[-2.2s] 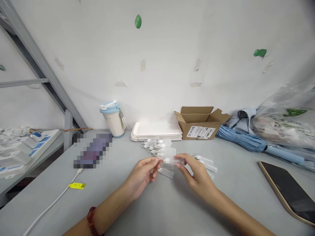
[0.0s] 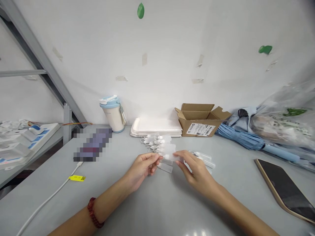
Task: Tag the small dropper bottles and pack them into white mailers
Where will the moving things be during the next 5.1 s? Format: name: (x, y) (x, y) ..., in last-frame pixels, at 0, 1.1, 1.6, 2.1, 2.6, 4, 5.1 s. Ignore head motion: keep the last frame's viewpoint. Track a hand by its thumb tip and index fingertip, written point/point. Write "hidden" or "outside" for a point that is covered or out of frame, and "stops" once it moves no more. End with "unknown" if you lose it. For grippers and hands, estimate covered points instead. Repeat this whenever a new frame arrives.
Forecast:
small clear dropper bottle with white cap: (172, 157) (172, 163) (171, 166) (168, 158) (167, 162) (165, 161) hidden
small clear dropper bottle with white cap: (206, 168) (206, 168) (206, 168) (206, 168) (206, 168) (201, 170) (180, 169)
left hand: (159, 153)/(163, 160) (160, 158)/(163, 168) (161, 161)/(160, 170) (158, 155)/(160, 157) (155, 159)/(157, 159) (148, 159)/(152, 160) (162, 160)/(161, 170)
right hand: (179, 162)/(173, 157) (176, 167)/(170, 162) (176, 168)/(170, 163) (176, 163)/(172, 157) (174, 167)/(170, 163) (197, 167)/(200, 169) (175, 169)/(169, 165)

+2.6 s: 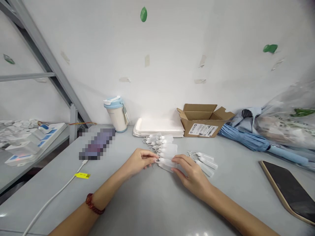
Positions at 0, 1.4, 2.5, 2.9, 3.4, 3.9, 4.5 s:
small clear dropper bottle with white cap: (206, 169) (202, 170) (181, 168) (180, 169) (180, 170) (181, 171) (180, 174)
left hand: (157, 159)/(159, 158) (150, 158)/(154, 159) (164, 159)/(163, 169) (166, 164)/(166, 171) (166, 165)/(166, 172) (167, 165)/(166, 172) (168, 170)/(168, 176)
right hand: (176, 167)/(171, 162) (199, 167)/(202, 169) (177, 168)/(170, 164) (176, 170)/(170, 165) (176, 172)/(171, 167) (177, 171)/(171, 167) (175, 174)/(170, 173)

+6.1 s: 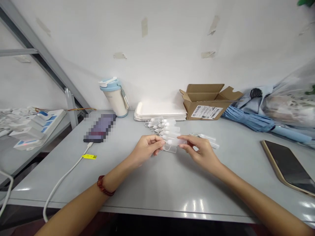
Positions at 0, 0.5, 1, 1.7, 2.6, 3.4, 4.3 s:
small clear dropper bottle with white cap: (176, 142) (174, 145) (174, 141) (173, 145) (171, 139) stops
left hand: (165, 142)/(163, 148) (164, 145)/(162, 151) (163, 138)/(161, 146) (164, 144)/(164, 149) (162, 137)/(162, 139) (161, 137)/(161, 141) (152, 129)/(154, 131)
right hand: (180, 144)/(176, 139) (180, 146)/(175, 142) (180, 144)/(176, 139) (179, 147)/(176, 142) (181, 141)/(178, 138) (177, 146)/(177, 138) (207, 134)/(203, 132)

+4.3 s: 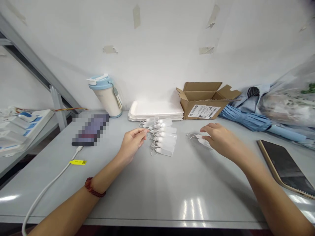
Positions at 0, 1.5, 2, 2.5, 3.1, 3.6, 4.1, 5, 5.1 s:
small clear dropper bottle with white cap: (207, 143) (183, 151) (180, 153) (180, 153) (179, 153) (179, 154) (178, 155) (179, 155) (179, 153)
left hand: (148, 130)/(149, 132) (168, 155)/(169, 160) (164, 149)/(167, 153) (164, 149)/(167, 154) (164, 148)/(164, 156) (165, 151)/(163, 159) (165, 155)/(165, 162) (165, 153)/(165, 158) (163, 149)/(163, 154)
right hand: (205, 135)/(201, 133) (179, 152)/(175, 147) (178, 155)/(173, 148) (177, 156)/(172, 149) (176, 156)/(172, 148) (175, 157)/(170, 149) (171, 159)/(168, 147) (171, 159)/(171, 149) (172, 156)/(173, 145)

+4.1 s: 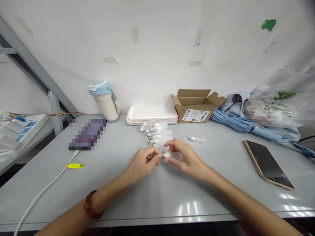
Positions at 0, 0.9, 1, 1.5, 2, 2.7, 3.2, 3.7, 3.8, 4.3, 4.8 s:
small clear dropper bottle with white cap: (173, 155) (173, 155) (174, 153) (164, 136) (164, 135) (165, 135) (168, 139) hidden hidden hidden hidden
small clear dropper bottle with white cap: (197, 140) (197, 140) (197, 140) (197, 140) (197, 140) (197, 140) (197, 140) (195, 137) (196, 139) (196, 139) (180, 138)
left hand: (161, 156)/(161, 162) (161, 153)/(161, 158) (159, 150)/(159, 155) (153, 136)/(153, 137) (154, 135)/(153, 135) (152, 134)/(153, 131) (153, 137)/(155, 129) (174, 170)/(177, 157) (174, 170)/(176, 156) (173, 172)/(175, 156) (163, 151)/(166, 141)
right hand: (166, 159)/(164, 148) (166, 159)/(167, 150) (167, 156)/(168, 146) (176, 138)/(174, 136) (175, 137)/(173, 133) (174, 139)/(170, 134) (176, 138)/(174, 133) (193, 142)/(189, 134) (195, 142)/(191, 135) (197, 140)/(191, 138) (180, 141)/(175, 135)

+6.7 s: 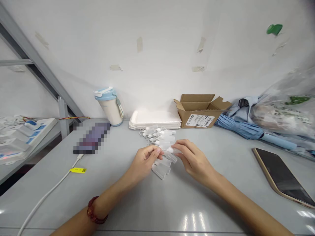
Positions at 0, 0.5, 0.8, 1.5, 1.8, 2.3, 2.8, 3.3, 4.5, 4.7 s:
small clear dropper bottle with white cap: (175, 151) (174, 152) (172, 154) (173, 153) (172, 155) (171, 157) (172, 155) (170, 152) (164, 143) (164, 143)
left hand: (160, 148)/(163, 157) (161, 149)/(160, 161) (160, 150)/(158, 161) (160, 149)/(159, 161) (161, 153)/(159, 164) (163, 157)/(161, 167) (163, 154)/(161, 164) (160, 149)/(158, 159) (150, 143)/(153, 147) (148, 141)/(151, 146)
right hand: (180, 152)/(171, 148) (182, 154)/(170, 151) (179, 156)/(169, 153) (180, 155)/(170, 151) (181, 157)/(170, 154) (180, 159)/(167, 159) (178, 158)/(168, 155) (175, 156)/(169, 150) (184, 132)/(182, 133) (177, 122)/(175, 123)

